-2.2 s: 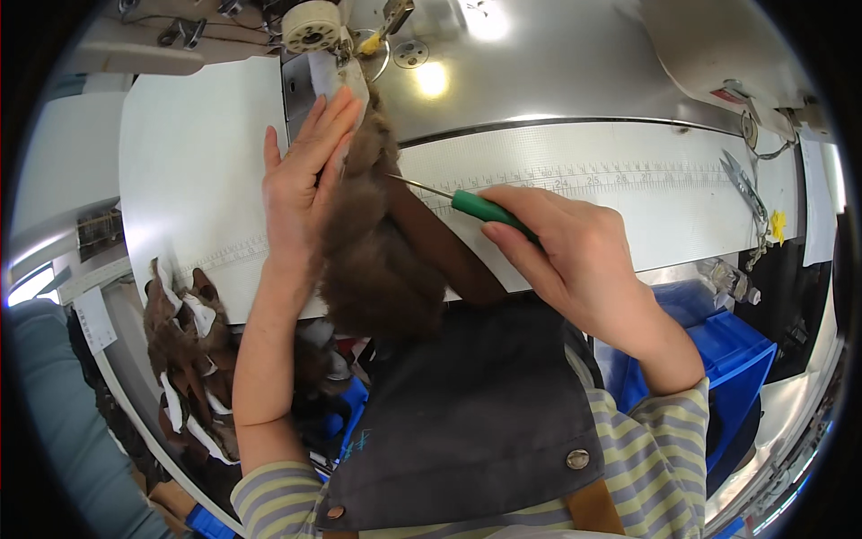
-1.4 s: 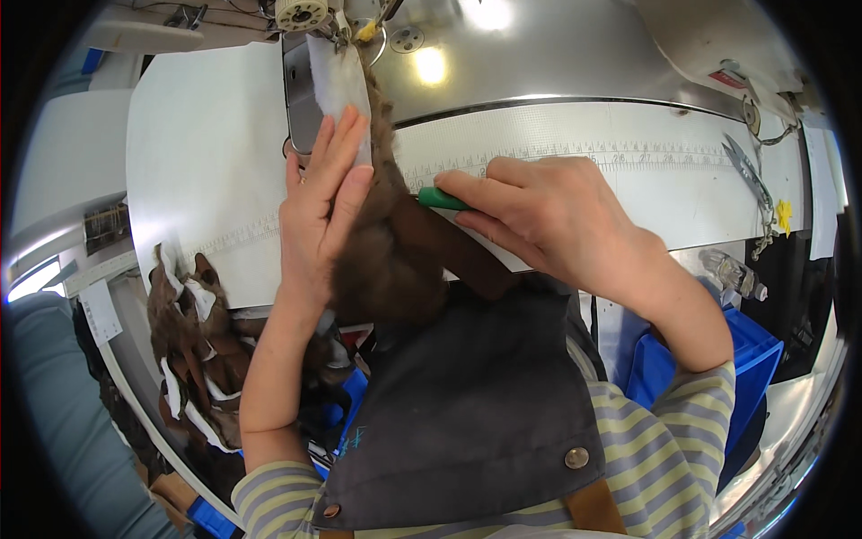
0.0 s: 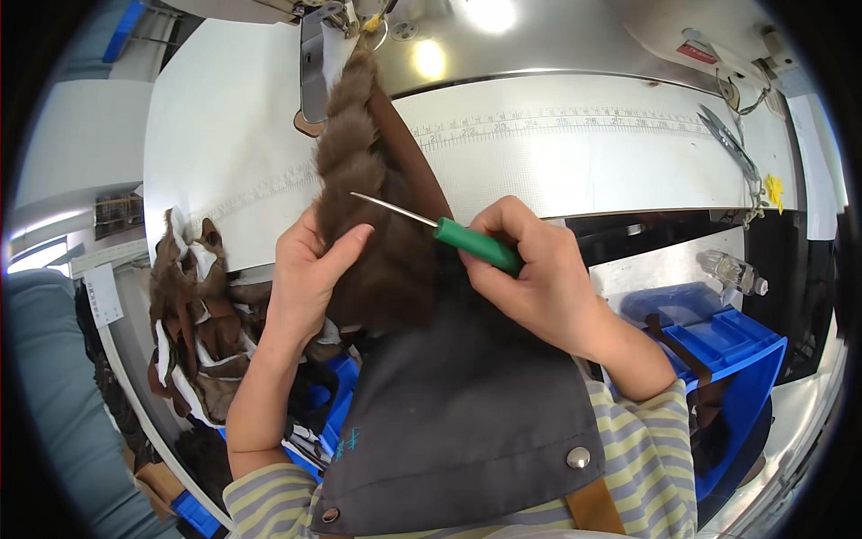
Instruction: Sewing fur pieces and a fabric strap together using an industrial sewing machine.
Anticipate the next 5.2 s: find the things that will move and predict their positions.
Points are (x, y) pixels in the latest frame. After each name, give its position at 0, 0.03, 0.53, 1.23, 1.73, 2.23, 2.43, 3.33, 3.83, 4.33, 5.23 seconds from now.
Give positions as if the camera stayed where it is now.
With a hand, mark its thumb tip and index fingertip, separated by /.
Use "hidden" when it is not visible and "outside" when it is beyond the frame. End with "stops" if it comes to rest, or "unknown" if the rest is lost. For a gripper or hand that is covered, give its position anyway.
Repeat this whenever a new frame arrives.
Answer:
green-handled awl: (455, 234) (451, 237) (342, 373) (414, 226) (418, 233) (420, 242) (440, 248) (394, 131) (407, 145) (406, 106) (402, 169)
brown fur strip with white backing: (364, 202) (364, 201) (363, 193) (375, 208) (371, 202) (385, 190) (385, 184) (385, 178) (389, 173) (383, 161) (380, 166)
brown fabric strap: (411, 162) (411, 162) (374, 228) (401, 279) (400, 257) (420, 274) (433, 264) stops
left hand: (364, 231)/(363, 197) (366, 233)/(365, 197) (378, 239)/(384, 248) (390, 255)/(385, 276) (283, 146)/(305, 181) (387, 143)/(374, 101) (378, 144)/(374, 108) (382, 153)/(376, 108) (380, 151)/(378, 110) (370, 108)/(374, 66) (372, 136)/(377, 96)
right hand: (478, 261)/(475, 233) (475, 267)/(468, 240) (382, 345)/(391, 342) (457, 266)/(427, 224) (468, 287)/(416, 226) (459, 286)/(418, 232) (476, 281)/(446, 225) (413, 149)/(398, 100) (440, 166)/(402, 116) (421, 124)/(395, 78) (422, 182)/(404, 129)

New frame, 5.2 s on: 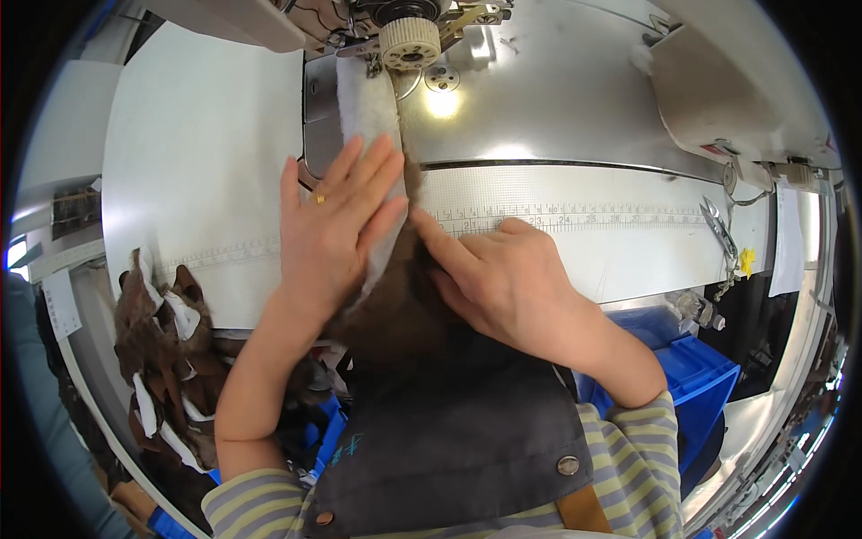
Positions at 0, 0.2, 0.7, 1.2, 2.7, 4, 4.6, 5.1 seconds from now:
green-handled awl: (427, 251) (431, 246) (455, 216) (398, 360) (419, 186) (454, 217) (435, 229) (445, 269)
brown fur strip with white backing: (395, 236) (397, 233) (386, 223) (369, 225) (396, 223) (404, 222) (401, 222) (402, 208)
brown fabric strap: (441, 332) (441, 332) (441, 332) (393, 273) (425, 340) stops
left hand: (385, 196)/(396, 153) (382, 210)/(396, 167) (379, 159)/(392, 120) (370, 163)/(384, 118) (401, 226)/(400, 165) (400, 223)/(399, 167) (398, 224)/(400, 175) (398, 232)/(404, 188)
right hand: (446, 265)/(431, 206) (452, 268)/(431, 214) (470, 256)/(467, 211) (428, 344)/(428, 333) (439, 206)/(439, 162) (458, 251)/(466, 202) (453, 258)/(451, 207) (470, 299)/(446, 242)

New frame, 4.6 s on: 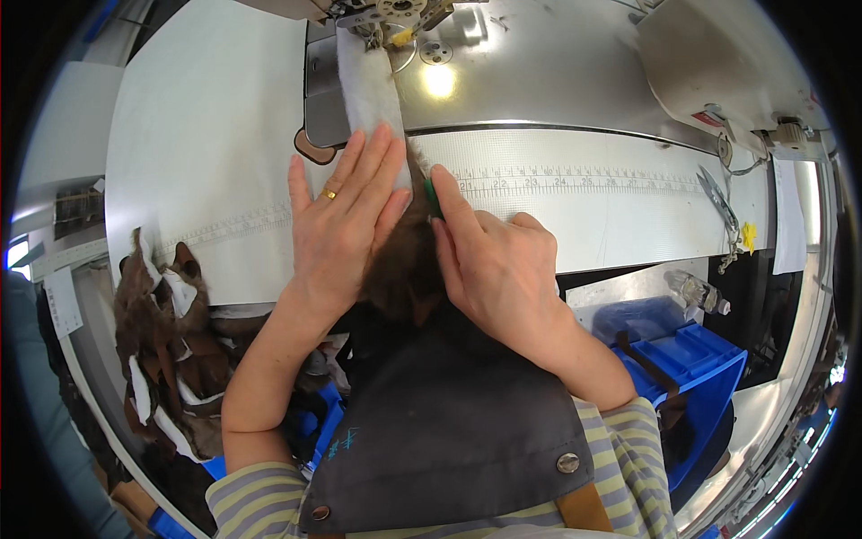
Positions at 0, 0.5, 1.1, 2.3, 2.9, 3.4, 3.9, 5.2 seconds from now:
green-handled awl: (431, 193) (441, 234) (431, 184) (425, 205) (518, 187) (388, 334) (375, 294) (423, 184)
brown fur strip with white backing: (397, 189) (398, 174) (390, 147) (383, 136) (380, 126) (378, 123) (383, 117) (370, 108)
brown fabric strap: (420, 307) (420, 307) (420, 307) (420, 307) (420, 307) (394, 237) (368, 239) (381, 229)
left hand: (395, 192)/(396, 142) (394, 199)/(399, 154) (390, 130)/(389, 88) (383, 163)/(387, 123) (377, 128)/(383, 96) (371, 133)/(388, 110) (388, 153)/(391, 116) (372, 163)/(386, 123)
right hand: (450, 223)/(446, 170) (468, 266)/(441, 205) (460, 205)/(426, 155) (460, 228)/(427, 174) (503, 214)/(505, 188) (403, 304)/(404, 291) (399, 278)/(400, 259) (474, 234)/(454, 179)

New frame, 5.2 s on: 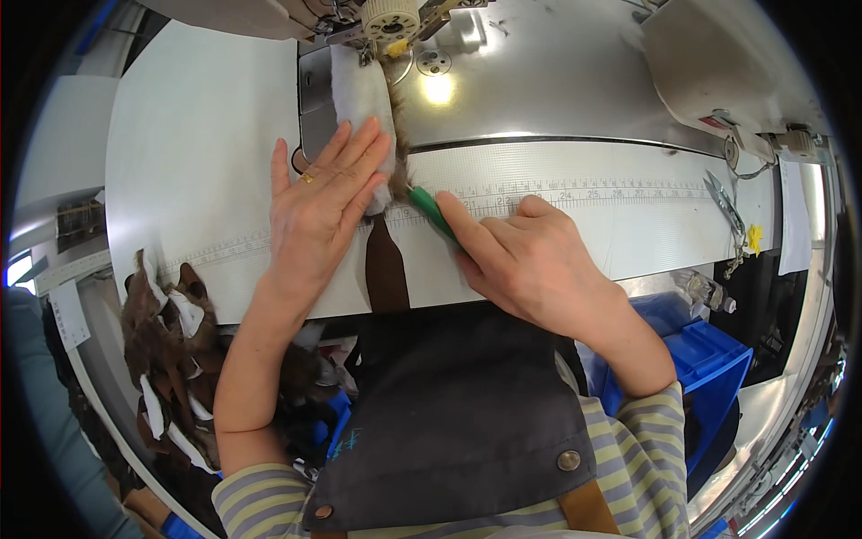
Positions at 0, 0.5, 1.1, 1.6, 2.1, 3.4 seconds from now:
green-handled awl: (426, 203) (424, 150) (412, 176) (425, 156) (427, 175) (413, 163)
brown fur strip with white backing: (368, 124) (370, 130) (367, 126) (366, 111) (368, 100) (367, 90)
left hand: (373, 181)/(386, 139) (370, 183)/(381, 142) (373, 183)/(378, 143) (376, 155)/(379, 116) (373, 137)/(381, 105) (350, 142)/(373, 104)
right hand: (479, 251)/(458, 198) (452, 204)/(445, 143) (464, 217)/(437, 165) (457, 189)/(429, 135) (447, 236)/(445, 169) (447, 209)/(424, 146)

